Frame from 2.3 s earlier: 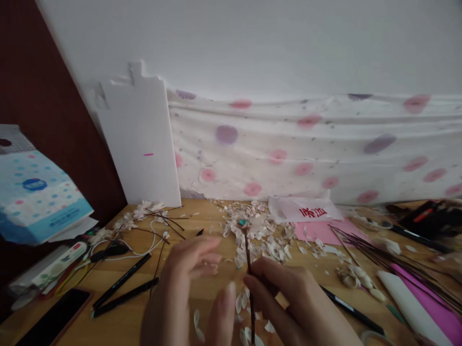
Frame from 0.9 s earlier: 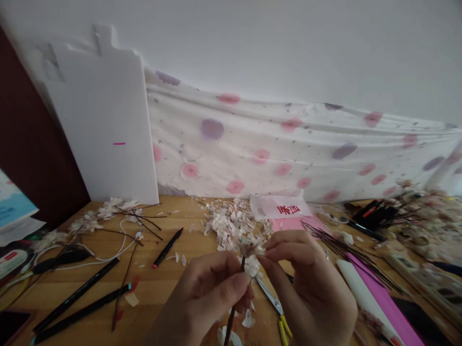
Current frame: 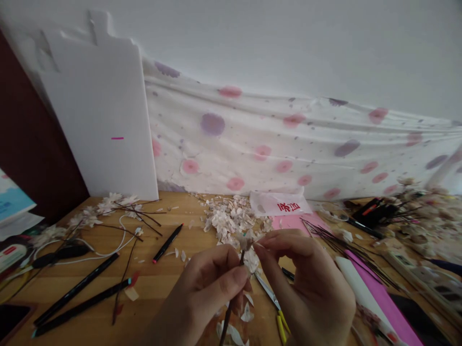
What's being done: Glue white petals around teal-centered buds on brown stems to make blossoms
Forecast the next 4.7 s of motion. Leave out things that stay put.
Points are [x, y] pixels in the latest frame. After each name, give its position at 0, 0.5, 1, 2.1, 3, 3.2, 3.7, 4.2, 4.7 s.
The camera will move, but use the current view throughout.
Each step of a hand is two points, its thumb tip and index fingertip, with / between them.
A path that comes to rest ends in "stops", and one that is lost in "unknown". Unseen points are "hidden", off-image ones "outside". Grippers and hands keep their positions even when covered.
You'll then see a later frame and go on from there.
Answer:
white blossom with teal center on a brown stem: [243, 258] [236, 248] [246, 254] [246, 257] [244, 258] [244, 255] [245, 253] [239, 262] [235, 246]
left hand: [250, 263]/[238, 293] [237, 256]/[239, 284] [244, 265]/[247, 292] [246, 269]/[251, 288] [244, 267]/[253, 284] [240, 265]/[251, 284] [248, 257]/[252, 284] [225, 261]/[243, 282] [232, 254]/[244, 267]
right hand: [260, 249]/[266, 252] [258, 240]/[259, 252] [248, 248]/[241, 261] [243, 255]/[243, 263] [233, 261]/[245, 269] [234, 267]/[247, 267] [235, 264]/[245, 260] [234, 272]/[239, 272] [239, 263]/[239, 257]

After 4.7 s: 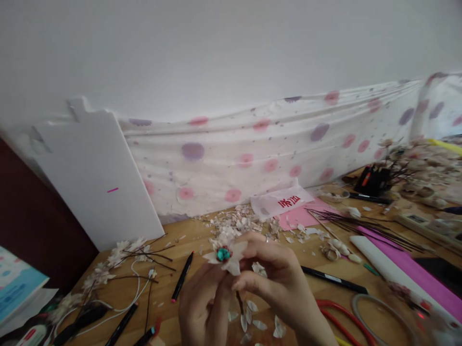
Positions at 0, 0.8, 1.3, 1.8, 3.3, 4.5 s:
white blossom with teal center on a brown stem: [227, 261] [226, 259] [227, 261] [243, 267] [235, 271] outside
white hot glue gun with red pattern: [423, 309] [423, 309] [423, 309] [423, 309] [423, 309] [432, 318]
left hand: [229, 269]/[243, 278] [228, 262]/[240, 271] [231, 265]/[242, 274] [247, 283]/[257, 287] [210, 266]/[228, 259] outside
right hand: [226, 276]/[228, 271] [268, 244]/[259, 258] [249, 251]/[272, 299] [228, 268]/[270, 312] [258, 252]/[253, 271] [402, 310]/[437, 343]

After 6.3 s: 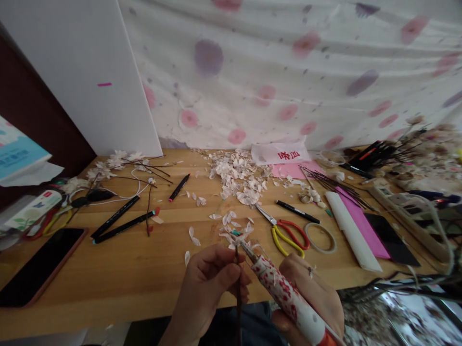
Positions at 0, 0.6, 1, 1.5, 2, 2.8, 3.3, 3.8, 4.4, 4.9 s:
white blossom with teal center on a brown stem: [237, 254] [234, 254] [231, 257] [231, 256] [181, 247] [167, 246] [174, 247] [178, 249] [174, 256] [174, 256]
white hot glue gun with red pattern: [290, 298] [285, 296] [283, 298] [296, 299] [324, 256] [341, 240] stops
left hand: [240, 267]/[239, 263] [234, 261]/[235, 259] [230, 263]/[233, 263] [230, 262]/[232, 261] [183, 251]/[183, 250] [172, 243]/[170, 250] [178, 243]/[174, 255] [181, 245]/[182, 247] [175, 255]/[176, 252] [175, 253]/[178, 254]
right hand: [272, 317]/[282, 307] [269, 315]/[280, 302] [269, 325]/[276, 304] [277, 321]/[279, 303] [304, 251]/[307, 251] [328, 238]/[338, 248] [294, 248]/[292, 246] [251, 252]/[249, 242] [233, 229]/[237, 233] [227, 229]/[229, 233]

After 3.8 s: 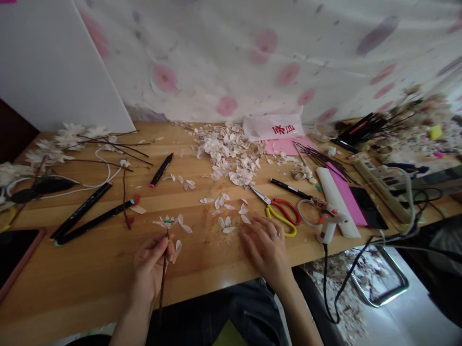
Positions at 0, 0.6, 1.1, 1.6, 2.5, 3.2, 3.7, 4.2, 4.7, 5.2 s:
white blossom with teal center on a brown stem: [167, 242] [163, 251] stops
small bunch of white petals: [186, 183] [186, 183] [186, 183] [179, 185] [182, 199] [179, 202] stops
left hand: [170, 239]/[172, 239] [164, 251]/[166, 245] [163, 248]/[168, 246] [161, 247]/[169, 246] [162, 248]/[168, 249] [164, 247]/[169, 248] [166, 247]/[169, 246] [170, 249]/[169, 245] stops
right hand: [247, 234]/[244, 224] [227, 213]/[231, 215] [220, 212]/[222, 216] [169, 199]/[166, 183] [175, 213]/[176, 193] [200, 177]/[202, 173] [207, 167]/[206, 166] [241, 160]/[236, 162] [246, 189]/[246, 192] [231, 204]/[231, 205]

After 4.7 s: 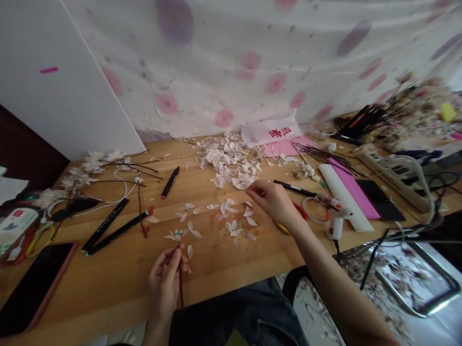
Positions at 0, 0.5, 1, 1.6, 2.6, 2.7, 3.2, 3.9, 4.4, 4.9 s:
white blossom with teal center on a brown stem: [179, 252] [176, 252] [178, 253] [177, 252] [164, 254] [165, 254] [167, 252] stops
left hand: [182, 252]/[180, 249] [181, 252]/[180, 248] [181, 251]/[179, 249] [181, 250]/[178, 249] [168, 250]/[168, 251] [167, 250]/[168, 251] [169, 250]/[170, 249] stops
right hand: [247, 192]/[248, 195] [236, 208]/[236, 209] [238, 218]/[235, 220] [238, 208]/[235, 210] [193, 249]/[194, 244] [193, 249]/[194, 245] [196, 225]/[194, 226] [197, 218]/[194, 216] [204, 217]/[203, 213] [186, 207]/[188, 198]

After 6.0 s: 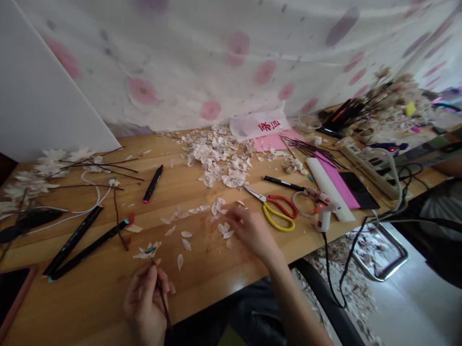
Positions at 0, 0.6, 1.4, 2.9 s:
white blossom with teal center on a brown stem: [154, 266] [156, 265] [156, 264] [196, 281]
left hand: [160, 263]/[158, 263] [160, 262]/[158, 262] [161, 263]/[159, 261] [207, 286]/[198, 280]
right hand: [228, 217]/[224, 221] [249, 201]/[245, 199] [216, 203]/[217, 199] [226, 264]/[233, 271]

